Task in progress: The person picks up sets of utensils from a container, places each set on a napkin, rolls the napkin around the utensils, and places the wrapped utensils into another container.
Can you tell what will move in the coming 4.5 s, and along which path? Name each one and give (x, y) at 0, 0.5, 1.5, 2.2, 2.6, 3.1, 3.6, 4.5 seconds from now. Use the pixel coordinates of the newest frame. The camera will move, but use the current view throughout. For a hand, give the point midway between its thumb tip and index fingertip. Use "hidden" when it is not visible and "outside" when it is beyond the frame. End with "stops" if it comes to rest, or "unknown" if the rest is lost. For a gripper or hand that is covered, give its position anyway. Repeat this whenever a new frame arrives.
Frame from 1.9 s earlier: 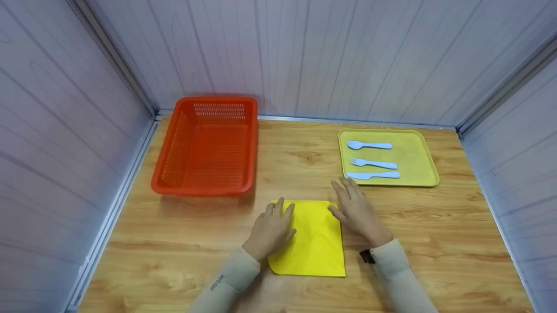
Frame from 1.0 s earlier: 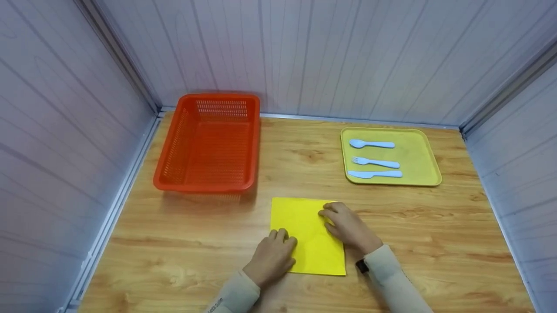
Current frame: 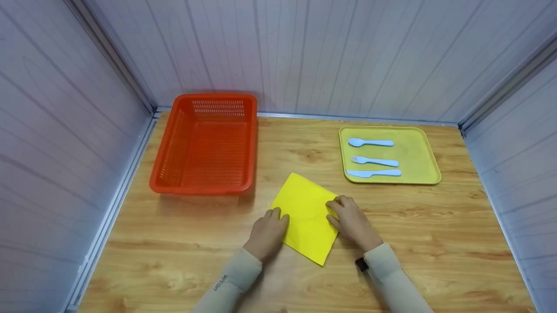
yellow napkin: (306, 218) (309, 207) (314, 198) (310, 195) stops
white plastic knife: (374, 173) (374, 173) (374, 173) (374, 173) (374, 173) (374, 173) (372, 173) (328, 166)
left hand: (279, 222) (285, 211) (289, 201) (298, 194) (336, 189) (347, 185) (348, 185) (293, 194)
right hand: (324, 209) (328, 203) (331, 196) (340, 186) (370, 169) (374, 170) (373, 171) (329, 170)

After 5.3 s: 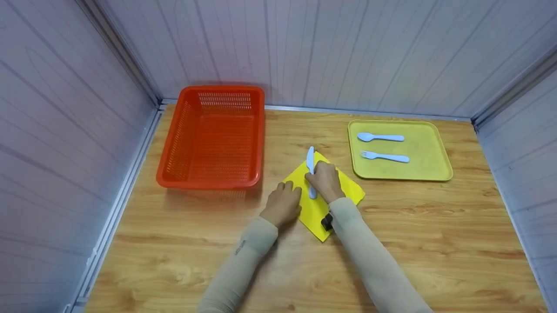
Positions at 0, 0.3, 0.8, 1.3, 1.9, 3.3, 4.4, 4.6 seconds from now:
white plastic fork: (386, 156) (386, 156) (386, 156) (386, 156) (386, 156) (381, 156) (343, 161) (328, 167)
left hand: (295, 197) (296, 198) (296, 198) (296, 198) (317, 186) (358, 182) (311, 183) (303, 186)
right hand: (310, 176) (310, 175) (310, 175) (310, 174) (340, 153) (380, 155) (339, 157) (326, 164)

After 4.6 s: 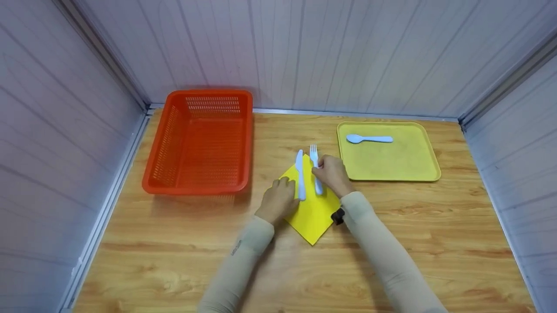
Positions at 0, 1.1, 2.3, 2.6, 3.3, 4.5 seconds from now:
white plastic spoon: (370, 138) (370, 138) (370, 138) (367, 138) (364, 137) (316, 173)
left hand: (292, 190) (289, 196) (342, 182) (348, 182) (347, 183) (292, 198)
right hand: (315, 167) (305, 172) (361, 142) (366, 138) (366, 138) (314, 173)

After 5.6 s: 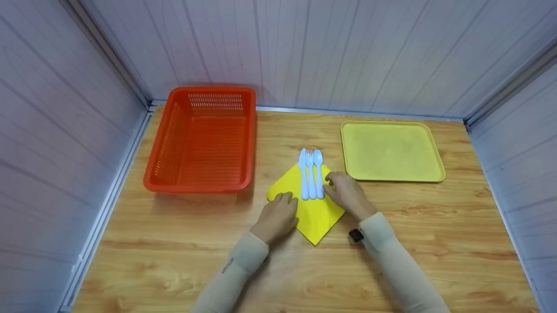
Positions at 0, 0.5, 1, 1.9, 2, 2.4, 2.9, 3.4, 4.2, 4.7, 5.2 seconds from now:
yellow napkin: (312, 200) (313, 199) (312, 198) (313, 197) (313, 195) (313, 187) (312, 185) stops
left hand: (292, 207) (293, 216) (292, 216) (287, 201) (287, 199) (286, 193) (281, 189) (278, 186) (301, 194) (314, 197) (316, 198)
right hand: (322, 183) (325, 216) (324, 210) (329, 203) (332, 200) (334, 196) (334, 192) stops

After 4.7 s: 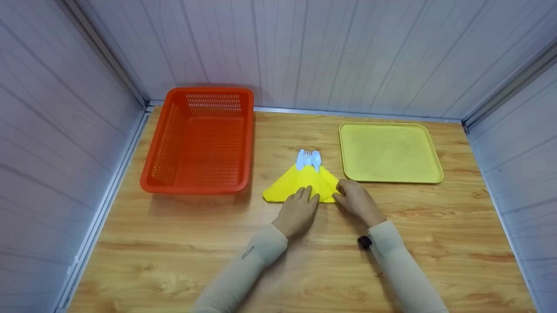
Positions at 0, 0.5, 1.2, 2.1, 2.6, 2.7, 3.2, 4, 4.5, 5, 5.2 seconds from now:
yellow napkin: (310, 184) (310, 184) (311, 184) (310, 183) (307, 182) (306, 182) (305, 182) (301, 184) stops
left hand: (311, 198) (313, 199) (315, 199) (315, 199) (315, 199) (315, 199) (314, 201) (303, 210) stops
right hand: (333, 191) (333, 190) (334, 187) (335, 189) (326, 184) (324, 184) (319, 182) (312, 190) (307, 190) (304, 191) (302, 191)

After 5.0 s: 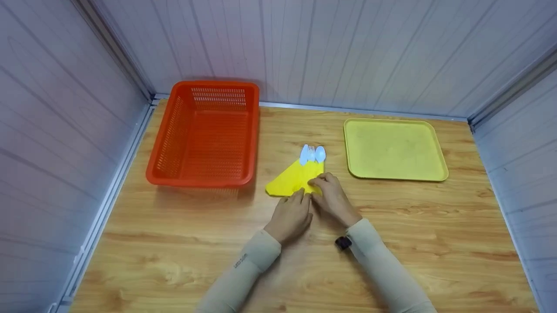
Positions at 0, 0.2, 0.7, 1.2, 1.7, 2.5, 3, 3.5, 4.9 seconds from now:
left hand: (306, 201) (305, 202) (296, 194) (281, 184) (280, 181) (300, 184) (308, 188) (310, 191) (312, 189)
right hand: (308, 186) (306, 186) (303, 186) (303, 186) (303, 186) (305, 185) (307, 186) (310, 184) (320, 184)

